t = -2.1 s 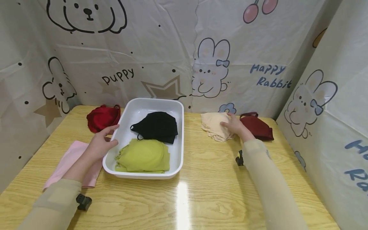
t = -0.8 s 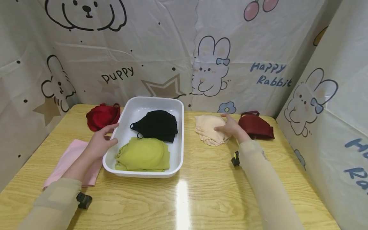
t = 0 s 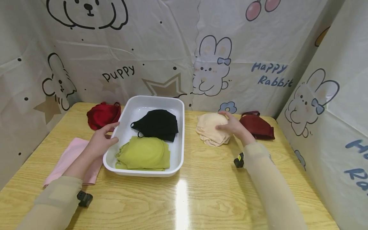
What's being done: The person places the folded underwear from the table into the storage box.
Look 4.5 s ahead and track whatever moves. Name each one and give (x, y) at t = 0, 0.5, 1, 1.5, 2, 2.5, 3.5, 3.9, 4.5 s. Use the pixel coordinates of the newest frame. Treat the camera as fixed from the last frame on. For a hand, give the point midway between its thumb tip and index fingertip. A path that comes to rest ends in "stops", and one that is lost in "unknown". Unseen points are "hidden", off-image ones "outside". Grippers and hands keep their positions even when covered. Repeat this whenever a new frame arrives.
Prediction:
folded beige bra: (213, 128) (214, 129) (213, 127) (214, 122) (213, 118) (211, 115) (197, 115) (186, 117) (173, 121)
right hand: (216, 119) (216, 119) (215, 117) (217, 112) (216, 108) (215, 105) (204, 105) (195, 108) (183, 113)

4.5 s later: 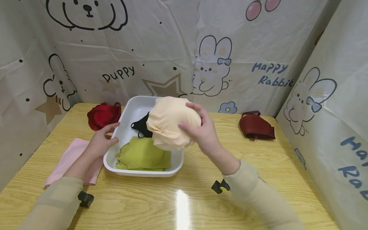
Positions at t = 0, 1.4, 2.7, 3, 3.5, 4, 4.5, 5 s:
folded beige bra: (173, 122) (143, 147) (140, 152) stops
right hand: (183, 114) (151, 138) (147, 146) (148, 147) (149, 147) (152, 145) (157, 143) (169, 136)

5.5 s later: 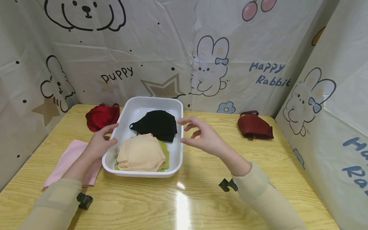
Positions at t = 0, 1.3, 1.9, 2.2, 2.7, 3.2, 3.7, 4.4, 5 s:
right hand: (180, 131) (216, 116) (233, 110) (239, 110) (248, 109) (257, 110) (262, 112) (264, 117) (264, 120)

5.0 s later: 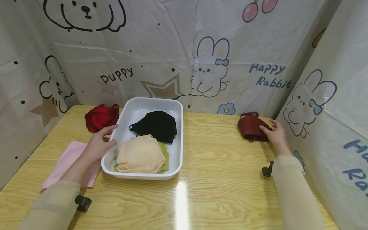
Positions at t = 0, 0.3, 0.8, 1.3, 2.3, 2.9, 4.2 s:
folded maroon bra: (254, 128) (253, 127) (248, 127) (245, 125) (249, 125) (249, 124) (241, 112)
right hand: (264, 122) (263, 122) (258, 125) (254, 125) (255, 122) (255, 120) (248, 108)

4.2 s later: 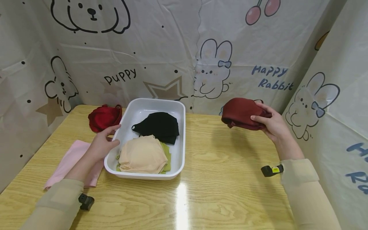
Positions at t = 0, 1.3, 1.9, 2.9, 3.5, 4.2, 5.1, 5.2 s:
folded maroon bra: (244, 113) (230, 102) (218, 105) (192, 109) (176, 112) (163, 117) (158, 119) (157, 119)
right hand: (250, 109) (239, 100) (227, 103) (202, 106) (186, 109) (174, 114) (166, 116) (165, 116)

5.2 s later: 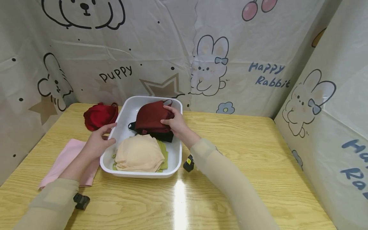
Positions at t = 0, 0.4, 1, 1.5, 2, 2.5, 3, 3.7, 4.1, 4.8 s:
right hand: (162, 114) (160, 114) (162, 114) (163, 114) (164, 111) (169, 110) (174, 115) (180, 127) (179, 133) (176, 137)

